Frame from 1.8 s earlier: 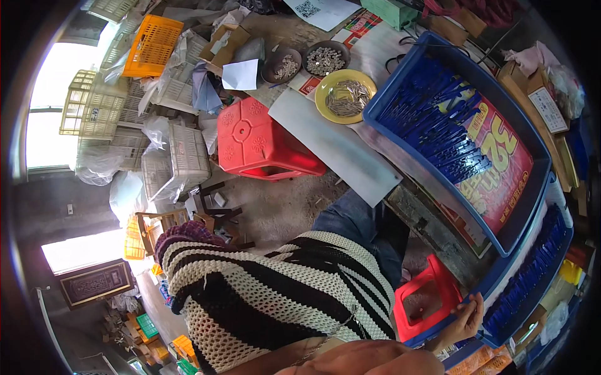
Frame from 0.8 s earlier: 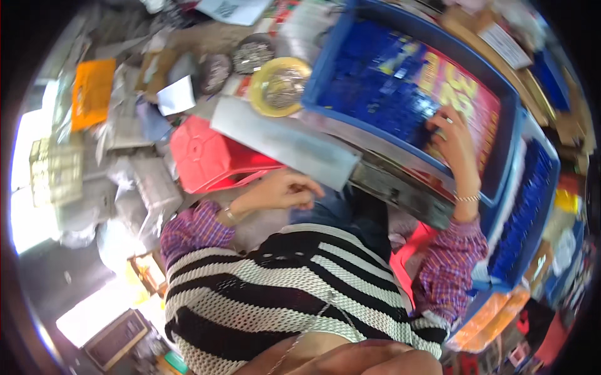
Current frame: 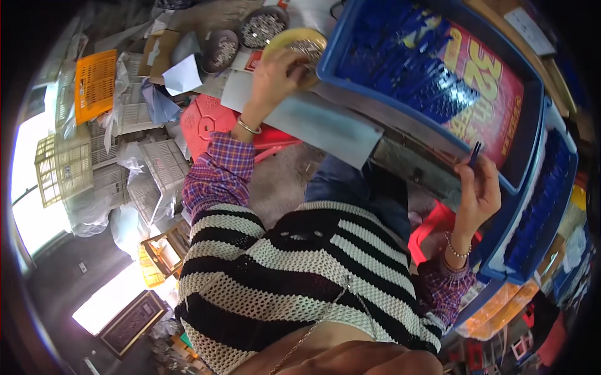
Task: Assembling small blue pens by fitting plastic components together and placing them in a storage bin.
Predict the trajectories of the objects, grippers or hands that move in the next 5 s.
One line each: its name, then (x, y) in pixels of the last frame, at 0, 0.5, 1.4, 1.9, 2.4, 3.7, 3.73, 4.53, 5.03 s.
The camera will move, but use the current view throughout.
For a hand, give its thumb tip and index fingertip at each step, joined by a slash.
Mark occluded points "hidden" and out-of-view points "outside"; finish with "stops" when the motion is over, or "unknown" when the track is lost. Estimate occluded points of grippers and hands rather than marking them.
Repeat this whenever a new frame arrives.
blue pen barrel: (474, 155) (458, 171) (404, 180) (401, 180) (398, 191) (388, 191) (387, 191) (393, 184) (384, 183)
left hand: (301, 68)/(303, 58) (295, 62)/(297, 54) (390, 166)/(391, 162) (390, 168)/(396, 167) (387, 177)/(397, 176) (229, 57)/(224, 49) (230, 58)/(225, 49) (216, 52)/(214, 50) (347, 130)/(353, 128)
right hand: (468, 166)/(475, 153) (455, 186)/(452, 171) (413, 188)/(406, 181) (410, 187)/(401, 181) (405, 193)/(396, 191) (395, 188)/(387, 193) (395, 188)/(387, 193) (399, 181)/(387, 182) (394, 188)/(398, 179)

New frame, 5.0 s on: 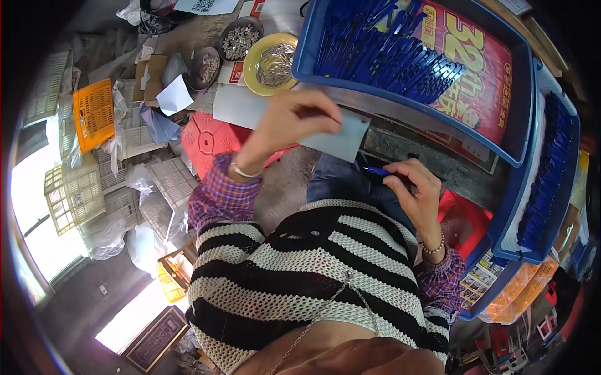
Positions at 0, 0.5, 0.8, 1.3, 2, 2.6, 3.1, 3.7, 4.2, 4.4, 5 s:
blue pen barrel: (377, 172) (381, 180) (380, 181) (382, 180) (384, 178) (384, 175) (392, 170) (396, 179) (366, 155) (348, 145) (306, 124)
left hand: (331, 123)/(336, 121) (379, 172)/(386, 172) (380, 175)/(386, 174) (378, 173)/(383, 171) (377, 169)/(384, 168) (377, 169)/(386, 169) (376, 165)/(391, 161) (386, 184)/(394, 178) (364, 155)/(370, 152) (334, 146)/(339, 142) (298, 127)/(302, 123)
right hand: (389, 176)/(391, 166) (394, 186)/(398, 177) (392, 188)/(396, 178) (393, 188)/(398, 177) (394, 186)/(401, 176) (397, 183)/(403, 173) (406, 178)/(410, 169) (399, 184)/(401, 177) (403, 180)/(401, 173) (412, 157)/(410, 150) (273, 34)/(262, 36)

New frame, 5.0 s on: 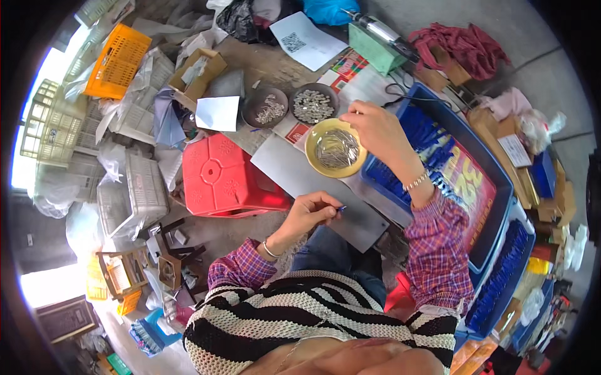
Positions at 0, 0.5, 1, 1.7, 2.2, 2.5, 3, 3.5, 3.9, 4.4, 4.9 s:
blue pen barrel: (341, 209) (330, 200) (311, 121) (311, 136) (311, 148) (352, 179) (401, 227) stops
left hand: (333, 209)/(337, 206) (325, 197)/(328, 193) (304, 123)/(308, 116) (298, 134)/(300, 121) (316, 137)/(318, 128) (358, 166)/(362, 158) (396, 223)/(401, 218) stops
right hand: (357, 126)/(347, 121) (344, 111)/(334, 110) (345, 111)/(335, 111) (335, 111)/(336, 111) (351, 129)/(352, 127) (391, 196)/(392, 189) (401, 238)/(407, 232) (409, 236)/(413, 232) (404, 234)/(406, 226) (408, 231)/(407, 226) (409, 230)/(403, 229)

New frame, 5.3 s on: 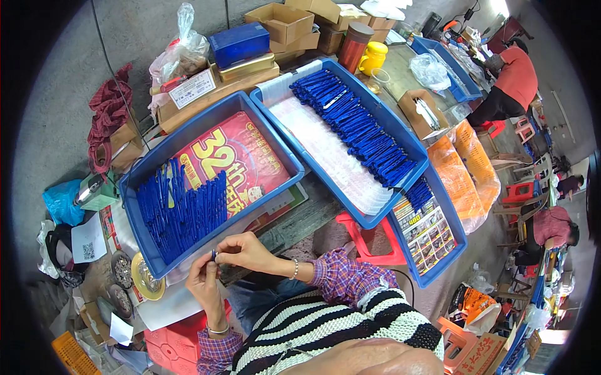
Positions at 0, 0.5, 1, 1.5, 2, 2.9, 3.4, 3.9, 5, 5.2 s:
blue pen barrel: (214, 257) (218, 255) (220, 259) (221, 260) (222, 260) (222, 257) (223, 255) (224, 255) (226, 262) (229, 262)
small silver pen cap: (214, 252) (218, 251) hidden hidden hidden hidden (223, 247) (223, 249) (226, 255) (228, 257)
left hand: (211, 262)/(209, 255) (214, 261)/(212, 253) (218, 261)/(217, 254) (218, 261)/(217, 254) (219, 260)/(218, 253) (221, 257)/(221, 251) (222, 257)/(221, 250) (222, 258)/(222, 251) (223, 262)/(222, 255) (225, 263)/(224, 257)
right hand: (219, 256)/(218, 254) (221, 256)/(223, 251) (222, 251)/(223, 248) (222, 252)/(224, 247) (223, 252)/(224, 247) (224, 250)/(224, 243) (227, 250)/(230, 243) (226, 251)/(232, 248) (270, 277)/(260, 281) (275, 286)/(263, 290)

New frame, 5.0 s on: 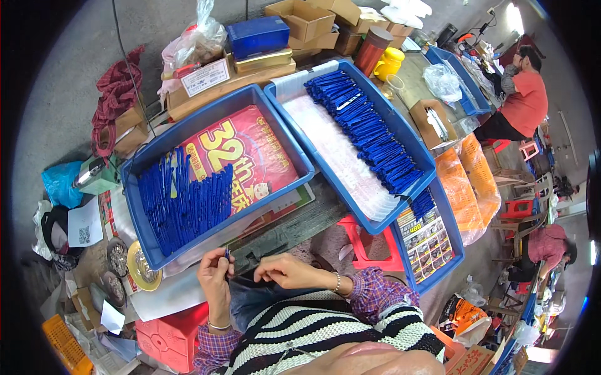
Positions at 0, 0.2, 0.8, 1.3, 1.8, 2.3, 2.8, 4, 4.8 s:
blue pen barrel: (227, 257) (230, 257) (229, 262) (228, 267) (198, 288) (180, 297) (229, 268) (271, 271) (419, 248)
small silver pen cap: (227, 250) (230, 252) (228, 257) (229, 263) hidden hidden hidden hidden hidden
left hand: (224, 257)/(223, 250) (226, 258)/(225, 251) (224, 262)/(224, 257) (225, 267)/(224, 261) (197, 291)/(197, 285) (202, 273)/(201, 271) (224, 270)/(226, 265) (264, 277)/(265, 267) (269, 268)/(272, 262)
right hand: (271, 275)/(261, 279) (274, 285)/(263, 288) (275, 287)/(259, 291) (276, 290)/(269, 290) (283, 285)/(278, 284) (279, 289)/(273, 287) (258, 277)/(252, 276) (278, 272)/(274, 269) (421, 232)/(420, 229)

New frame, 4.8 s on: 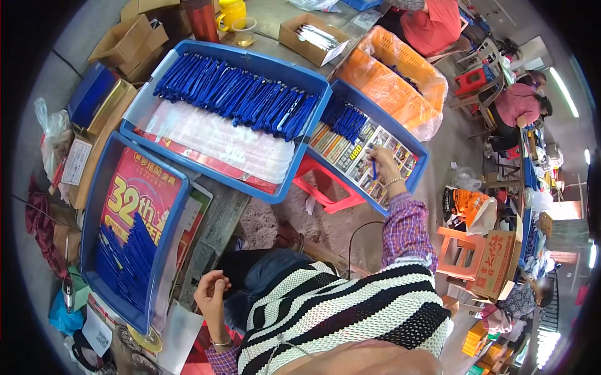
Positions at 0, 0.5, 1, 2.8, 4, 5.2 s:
blue pen barrel: (374, 169) (371, 145) hidden hidden hidden hidden
blue pen barrel: hidden hidden hidden hidden (159, 230) (179, 264)
left hand: (221, 279)/(220, 272) (222, 280)/(222, 273) (228, 279)/(227, 272) (188, 322)/(184, 318) (152, 330)/(148, 329) (155, 327)/(150, 324)
right hand: (367, 151)/(365, 148) (369, 133)/(375, 129) (375, 125)/(375, 120) (162, 201)/(155, 202) (161, 214)/(143, 220) (187, 272)/(189, 274)

